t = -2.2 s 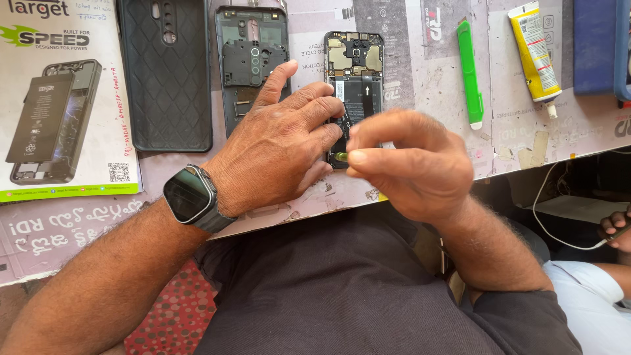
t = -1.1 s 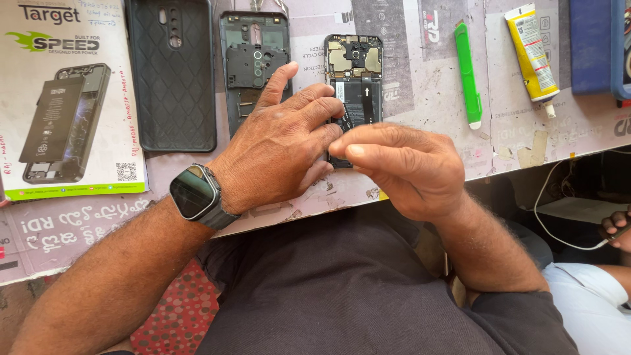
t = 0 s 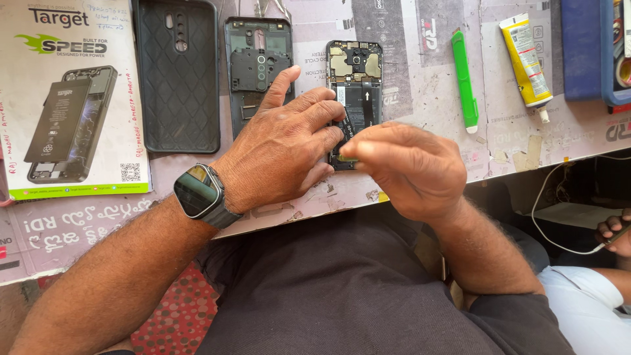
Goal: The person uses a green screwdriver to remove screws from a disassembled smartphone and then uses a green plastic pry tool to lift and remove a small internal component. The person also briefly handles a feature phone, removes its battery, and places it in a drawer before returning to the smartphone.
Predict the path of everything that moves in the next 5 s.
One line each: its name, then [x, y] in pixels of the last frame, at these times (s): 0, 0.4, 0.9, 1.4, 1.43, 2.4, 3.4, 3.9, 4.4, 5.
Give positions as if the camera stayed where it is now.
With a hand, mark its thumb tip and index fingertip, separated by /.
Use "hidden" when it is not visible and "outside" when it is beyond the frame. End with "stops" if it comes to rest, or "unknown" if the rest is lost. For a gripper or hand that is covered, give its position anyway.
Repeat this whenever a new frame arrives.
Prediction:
green precision screwdriver: [349, 158] [352, 155] [375, 149] [388, 162] [385, 162] [355, 165] [359, 162] [357, 169] [355, 167] [353, 165]
left hand: [330, 175]/[338, 138] [329, 171]/[338, 136] [330, 169]/[329, 150] [331, 156]/[330, 158] [331, 157]/[330, 158] [328, 148]/[333, 145] [271, 132]/[272, 121] [326, 153]/[342, 138] [328, 158]/[340, 148] [331, 167]/[339, 148]
right hand: [357, 164]/[356, 148] [359, 162]/[369, 142] [388, 156]/[405, 133] [395, 165]/[418, 148] [393, 166]/[415, 148] [357, 176]/[363, 165] [363, 163]/[367, 151] [356, 186]/[361, 175] [364, 178]/[362, 163] [361, 175]/[362, 162]

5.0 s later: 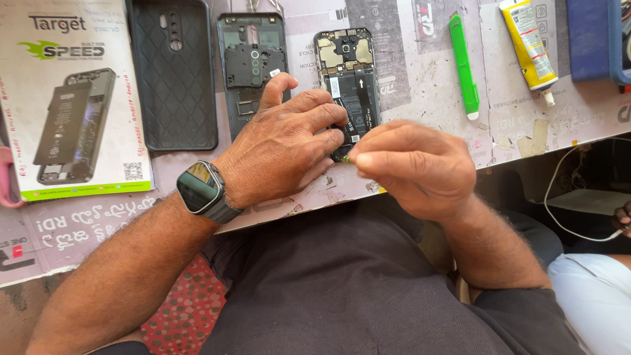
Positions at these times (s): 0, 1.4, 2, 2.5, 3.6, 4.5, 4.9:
green precision screwdriver: [348, 160] [346, 163] [362, 156] [395, 148] [379, 156] stops
left hand: [332, 164]/[339, 144] [329, 171]/[336, 149] [333, 162]/[341, 139] [338, 160]/[335, 158] [335, 163]/[338, 155] [334, 161]/[339, 155] [334, 159]/[347, 156]
right hand: [358, 170]/[356, 157] [367, 163]/[364, 153] [375, 159]/[380, 139] [394, 151]/[419, 127] [379, 172]/[391, 156] [381, 160]/[384, 151] [380, 165]/[391, 146]

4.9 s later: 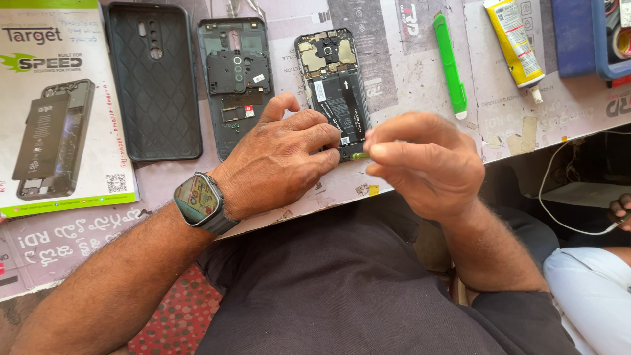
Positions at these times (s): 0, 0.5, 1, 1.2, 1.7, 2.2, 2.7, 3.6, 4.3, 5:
left hand: [322, 164]/[335, 160] [321, 165]/[325, 159] [329, 151]/[330, 149] [331, 154]/[332, 147] [333, 147]/[329, 143] [312, 151]/[311, 135] [231, 134]/[231, 125] [332, 148]/[352, 137] [333, 161]/[339, 136] [330, 159]/[340, 132]
right hand: [366, 168]/[374, 148] [361, 167]/[372, 143] [358, 165]/[366, 144] [360, 164]/[368, 143] [363, 161]/[373, 139] [371, 156]/[379, 134] [376, 148]/[381, 132] [370, 162]/[370, 149] [359, 163]/[361, 145] [370, 161]/[372, 141]

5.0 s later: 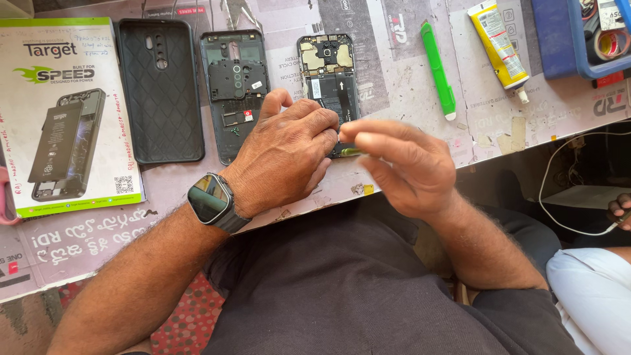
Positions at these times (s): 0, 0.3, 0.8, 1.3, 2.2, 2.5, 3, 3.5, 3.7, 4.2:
green precision screwdriver: [352, 152] [357, 150] [378, 148] [378, 146] [359, 150] [352, 151] [357, 152] [361, 152] [357, 152] [355, 152]
left hand: [327, 163]/[335, 137] [328, 163]/[335, 140] [331, 162]/[333, 148] [330, 163]/[336, 145] [327, 165]/[334, 148] [328, 165]/[333, 147] [330, 165]/[335, 148] [326, 168]/[344, 128] [327, 168]/[348, 122] [327, 166]/[346, 112]
right hand: [362, 161]/[363, 140] [364, 154]/[372, 135] [373, 153]/[387, 129] [375, 155]/[391, 129] [362, 160]/[358, 147] [360, 162]/[363, 141] [359, 162]/[366, 142] [371, 157]/[372, 141] [372, 160]/[370, 144] [362, 165]/[364, 145]

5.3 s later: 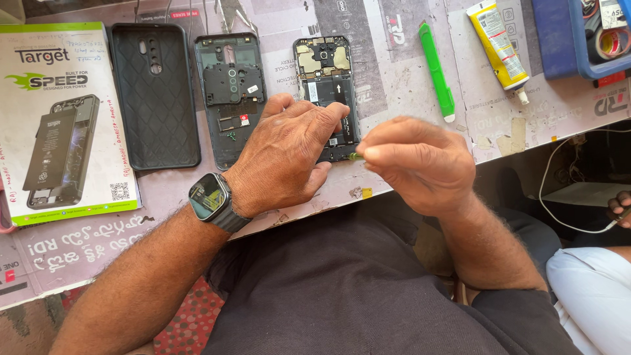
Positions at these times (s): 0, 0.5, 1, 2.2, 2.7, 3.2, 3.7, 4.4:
green precision screwdriver: [358, 156] [368, 151] [371, 146] [365, 152] [381, 151] [392, 144] [394, 147] [372, 156]
left hand: [327, 165]/[345, 111] [327, 165]/[347, 121] [339, 161]/[335, 155] [322, 168]/[329, 143] [328, 160]/[341, 142] [332, 163]/[339, 147] [327, 161]/[337, 153] [330, 159]/[337, 154]
right hand: [365, 168]/[367, 151] [376, 154]/[377, 133] [383, 151]/[394, 127] [364, 156]/[379, 132] [387, 158]/[404, 131] [398, 149]/[419, 125] [400, 148]/[421, 126] [370, 162]/[379, 149]

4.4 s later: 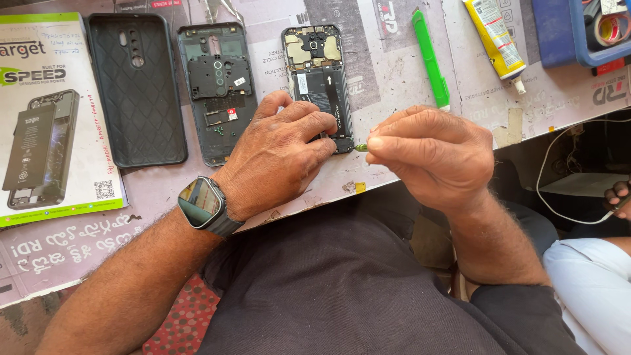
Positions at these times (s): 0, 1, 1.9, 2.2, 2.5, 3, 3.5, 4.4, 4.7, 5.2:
green precision screwdriver: [364, 148] [365, 150] [364, 152] [367, 145] [368, 149] [370, 144] [368, 146] [378, 137] [385, 129] [386, 128]
right hand: [363, 155]/[371, 141] [375, 155]/[379, 140] [375, 151]/[374, 137] [372, 149]/[371, 130] [372, 151]/[378, 134] [378, 147]/[381, 130] [372, 162]/[380, 135] [382, 140]/[389, 119] [393, 134]/[406, 110] [393, 131]/[409, 107]

